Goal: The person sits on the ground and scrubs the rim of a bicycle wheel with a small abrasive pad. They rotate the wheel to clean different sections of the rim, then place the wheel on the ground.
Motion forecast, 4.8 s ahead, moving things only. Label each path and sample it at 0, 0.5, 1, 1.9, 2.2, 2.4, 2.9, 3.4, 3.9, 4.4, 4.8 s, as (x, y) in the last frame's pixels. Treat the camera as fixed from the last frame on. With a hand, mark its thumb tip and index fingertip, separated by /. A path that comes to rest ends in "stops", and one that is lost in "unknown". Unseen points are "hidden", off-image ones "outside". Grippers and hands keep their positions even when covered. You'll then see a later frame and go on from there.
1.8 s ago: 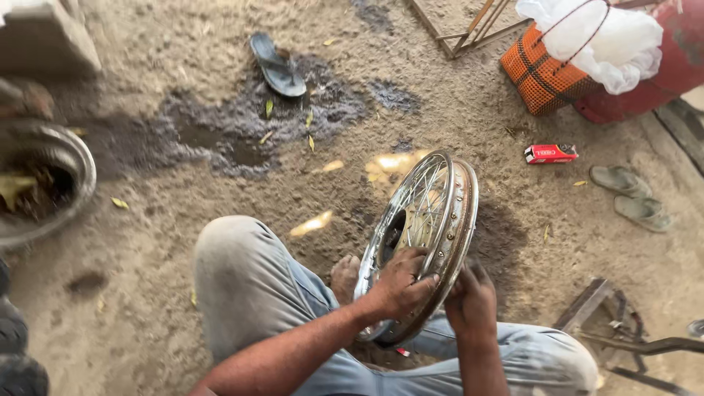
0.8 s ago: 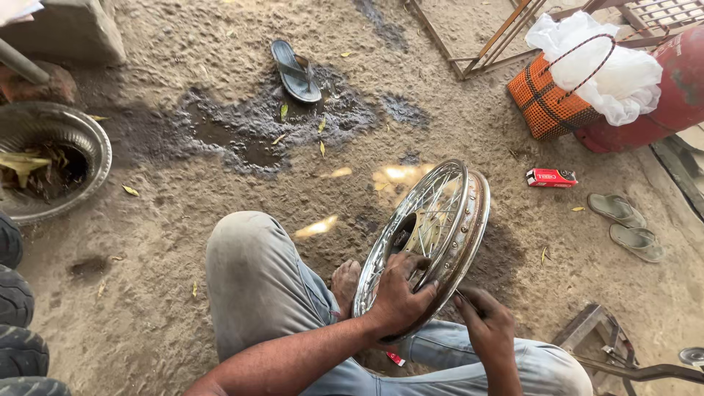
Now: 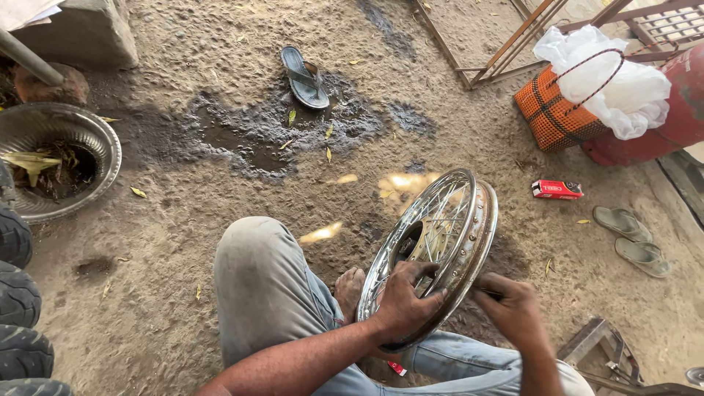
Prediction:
small dark abrasive pad: (485, 290) (477, 304) hidden hidden (474, 290) (473, 293) (470, 298) (489, 278) (477, 296) (482, 281) (482, 285)
left hand: (443, 294)/(437, 271) (438, 301)/(432, 290) (441, 296)/(433, 288) (439, 294)/(431, 278) (439, 295)/(432, 285) (442, 293)/(432, 283) (444, 294)/(435, 283) (448, 293)/(437, 278) (445, 296)/(434, 280) (441, 294)/(430, 277) (436, 295)/(427, 283)
right hand: (470, 293)/(470, 283) (465, 310)/(461, 301) (434, 310)/(433, 305) (433, 297)/(432, 288) (461, 294)/(462, 285) (417, 304)/(417, 302) (451, 296)/(450, 294) (479, 285)/(478, 269) (455, 298)/(453, 292) (465, 287)/(466, 275) (430, 300)/(426, 301)

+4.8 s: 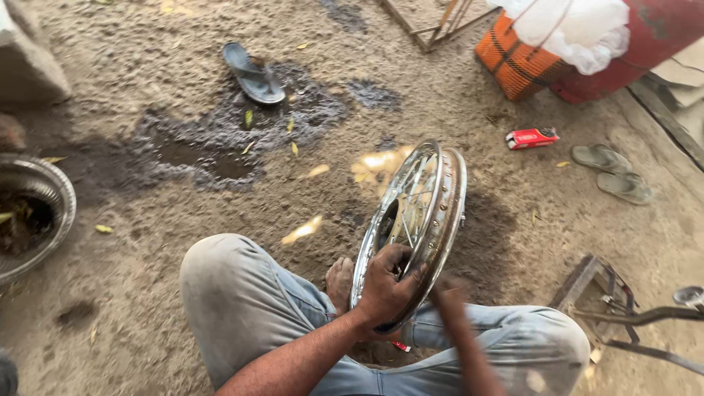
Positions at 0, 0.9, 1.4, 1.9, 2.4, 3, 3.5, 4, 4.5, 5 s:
small dark abrasive pad: (468, 249) (469, 256) (466, 250) (453, 266) (457, 258) (446, 271) (447, 267) (446, 263) (436, 283) (448, 265)
left hand: (423, 269)/(413, 260) (426, 265)/(421, 237) (428, 264)/(426, 239) (424, 267)/(420, 249) (422, 267)/(421, 253) (419, 268)/(413, 251) (418, 269)/(413, 249) (415, 270)/(415, 257) (409, 270)/(403, 276) (419, 266)/(410, 257)
right hand: (421, 273)/(418, 275) (457, 256)/(460, 249) (455, 251)/(456, 240) (440, 279)/(437, 269) (450, 272)/(445, 262) (424, 277)/(420, 265) (430, 279)/(428, 269) (436, 277)/(433, 264) (430, 284)/(431, 283) (429, 260)/(423, 258)

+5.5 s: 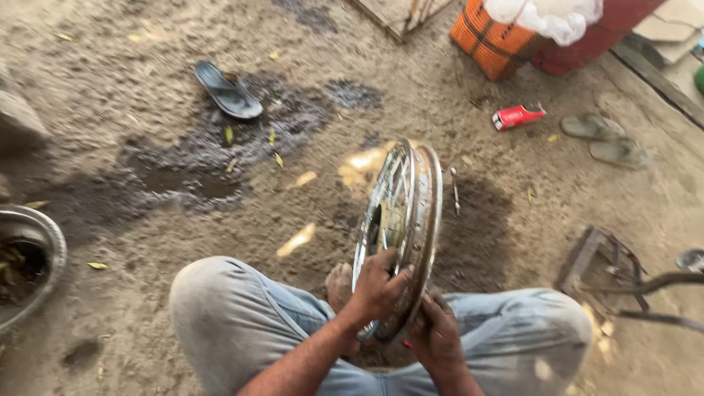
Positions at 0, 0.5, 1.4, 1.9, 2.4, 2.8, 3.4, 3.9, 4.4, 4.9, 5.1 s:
chrome spoked wheel: (399, 235) (398, 239) (401, 239) (400, 239) (403, 241) (402, 241) (402, 216) (402, 219) (398, 227) stops
small dark abrasive pad: hidden hidden hidden hidden hidden hidden (447, 291) (433, 276) (431, 275) stops
left hand: (410, 267)/(399, 265) (406, 265)/(403, 263) (412, 264)/(411, 256) (413, 262)/(404, 255) (415, 267)/(404, 257) (414, 265)/(410, 259) (403, 274)/(388, 252) (402, 265)/(400, 259) (401, 262)/(401, 246) (403, 262)/(404, 247) (405, 266)/(399, 240)
right hand: (429, 286)/(425, 288) (414, 285)/(413, 298) (427, 225)/(417, 221) (433, 248)/(424, 249) (426, 278)/(425, 288) (433, 245)/(424, 246) (433, 285)/(432, 284) (425, 273)/(424, 275) (423, 251)/(417, 257) (424, 225)/(418, 224) (430, 264)/(430, 280)

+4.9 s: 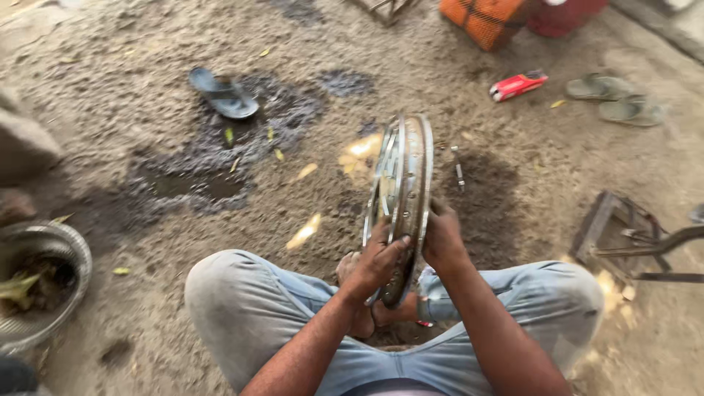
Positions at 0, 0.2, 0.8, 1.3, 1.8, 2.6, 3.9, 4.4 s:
small dark abrasive pad: (432, 248) (431, 248) hidden hidden hidden hidden (441, 213) (439, 219)
left hand: (406, 240)/(407, 225) (407, 243)/(401, 218) (427, 224)/(424, 209) (422, 228)/(415, 214) (422, 232)/(418, 219) (410, 241)/(399, 219) stops
right hand: (423, 201)/(417, 200) (432, 238)/(433, 254) (440, 190)/(437, 190) (444, 230)/(450, 247) (443, 253)/(445, 266) (432, 248)/(426, 250) (432, 226)/(428, 216) (432, 229)/(428, 219)

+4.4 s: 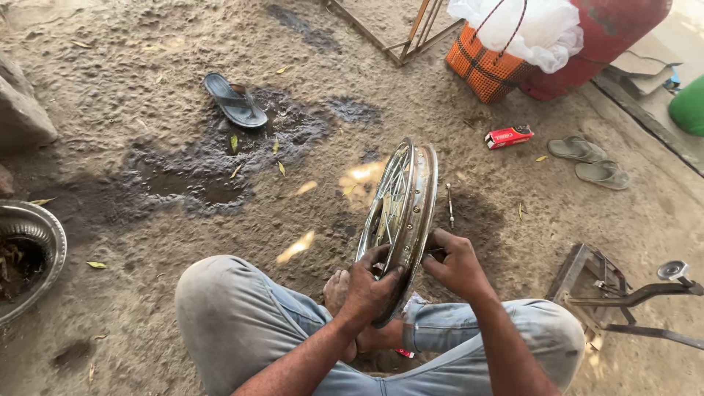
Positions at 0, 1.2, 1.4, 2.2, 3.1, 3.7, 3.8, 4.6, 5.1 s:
small dark abrasive pad: (435, 251) (423, 278) (440, 240) (429, 272) (449, 243) (435, 269) (428, 268) (435, 265) (422, 278)
left hand: (400, 269)/(394, 248) (397, 268)/(391, 251) (401, 267)/(397, 256) (406, 260)/(397, 245) (408, 263)/(404, 257) (400, 280)/(397, 257) (396, 280)/(397, 255) (393, 282)/(392, 258) (391, 283)/(392, 260)
right hand: (426, 259)/(424, 249) (406, 283)/(403, 277) (439, 253)/(438, 242) (413, 278)/(409, 272) (442, 254)/(444, 244) (424, 270)/(425, 261) (419, 270)/(420, 264) (428, 276)/(423, 264) (414, 283)/(411, 273)

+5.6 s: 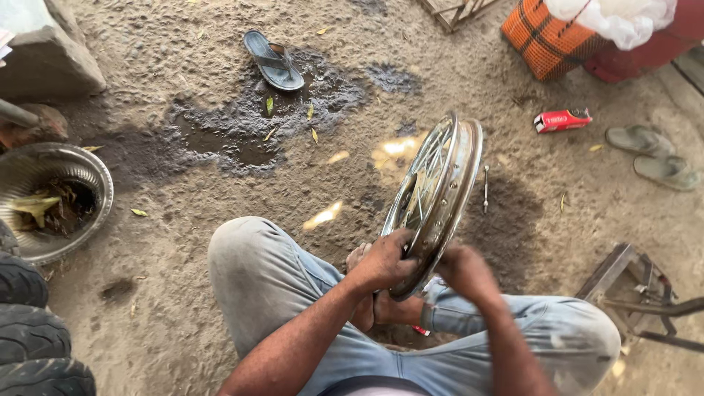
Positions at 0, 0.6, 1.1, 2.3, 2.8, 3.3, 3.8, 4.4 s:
chrome spoked wheel: (432, 204) (432, 203) (433, 204) (422, 219) stops
left hand: (414, 263)/(415, 240) (414, 263)/(414, 243) (415, 257)/(411, 237) (432, 238)/(431, 233) (439, 237)/(434, 228) (432, 235)/(428, 230) stops
right hand: (434, 266)/(430, 259) (439, 265)/(436, 255) (428, 264)/(424, 254) (451, 227)/(444, 224) (455, 216)/(451, 213) (455, 223)/(454, 225) (453, 262)/(452, 270) (451, 269)/(451, 273)

